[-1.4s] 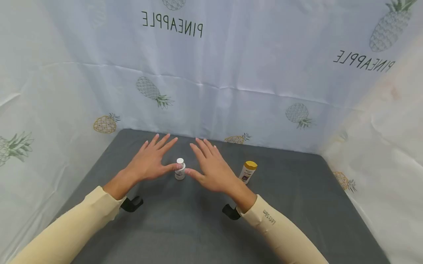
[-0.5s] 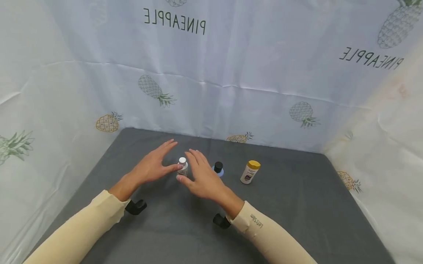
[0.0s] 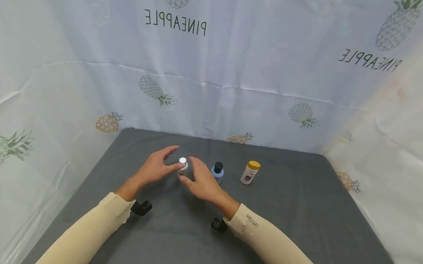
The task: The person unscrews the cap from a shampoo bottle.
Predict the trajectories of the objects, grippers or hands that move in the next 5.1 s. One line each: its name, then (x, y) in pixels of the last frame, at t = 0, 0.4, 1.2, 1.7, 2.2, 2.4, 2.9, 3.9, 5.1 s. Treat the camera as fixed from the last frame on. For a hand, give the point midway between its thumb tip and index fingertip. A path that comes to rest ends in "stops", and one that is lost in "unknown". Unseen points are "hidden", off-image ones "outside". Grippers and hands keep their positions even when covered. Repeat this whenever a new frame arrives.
small white shampoo bottle: (183, 171) (183, 171) (183, 171) (181, 169) (182, 167) (185, 168) (191, 169) (192, 176) (192, 177)
left hand: (179, 157) (180, 159) (185, 162) (183, 162) (181, 159) (182, 159) (187, 162) (188, 170) (189, 168)

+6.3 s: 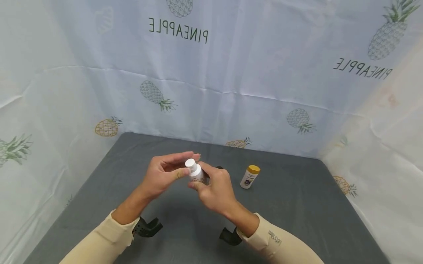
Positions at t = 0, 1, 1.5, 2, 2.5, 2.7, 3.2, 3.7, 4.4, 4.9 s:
small white shampoo bottle: (196, 175) (196, 180) (197, 181) (197, 181) stops
small white screw cap: (190, 164) (190, 171) (191, 172) (190, 173) stops
left hand: (192, 166) (192, 176) (192, 176) (192, 177) stops

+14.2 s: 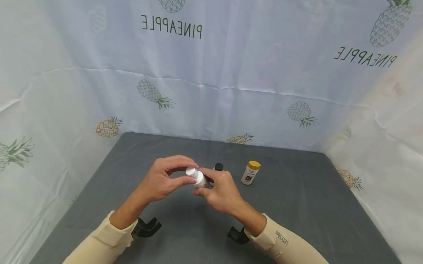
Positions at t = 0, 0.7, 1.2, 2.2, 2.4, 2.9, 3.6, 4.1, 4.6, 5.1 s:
small white screw cap: (191, 172) (189, 172) (189, 171) (183, 169) (182, 169) (177, 164) (168, 157) (164, 161) (164, 165) (165, 167)
left hand: (193, 178) (193, 177) (192, 176) (184, 175) (183, 175) (179, 167) (169, 157) (167, 162) (168, 166) (167, 168)
right hand: (191, 184) (191, 185) (192, 186) (193, 186) (192, 187) (192, 187) (191, 189) (190, 191) stops

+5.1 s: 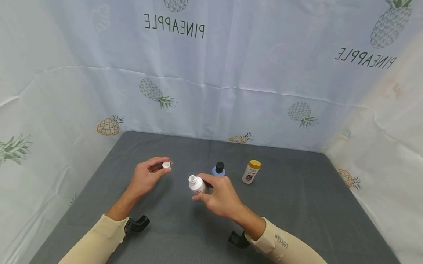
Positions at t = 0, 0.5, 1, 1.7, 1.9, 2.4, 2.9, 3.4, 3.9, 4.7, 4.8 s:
small white shampoo bottle: (197, 186) (193, 185) (187, 178) (183, 172) (184, 170) (181, 167) (179, 168) (178, 170) (179, 173) stops
small white screw cap: (167, 166) (164, 168) (165, 169) (164, 169) (164, 168) (166, 169) (166, 173) (166, 175) (166, 177) stops
left hand: (168, 166) (166, 168) (166, 169) (164, 170) (165, 169) (167, 170) (167, 173) (166, 175) (168, 179) stops
right hand: (191, 191) (186, 191) (180, 181) (177, 174) (177, 171) (175, 168) (174, 170) (173, 174) (173, 177) stops

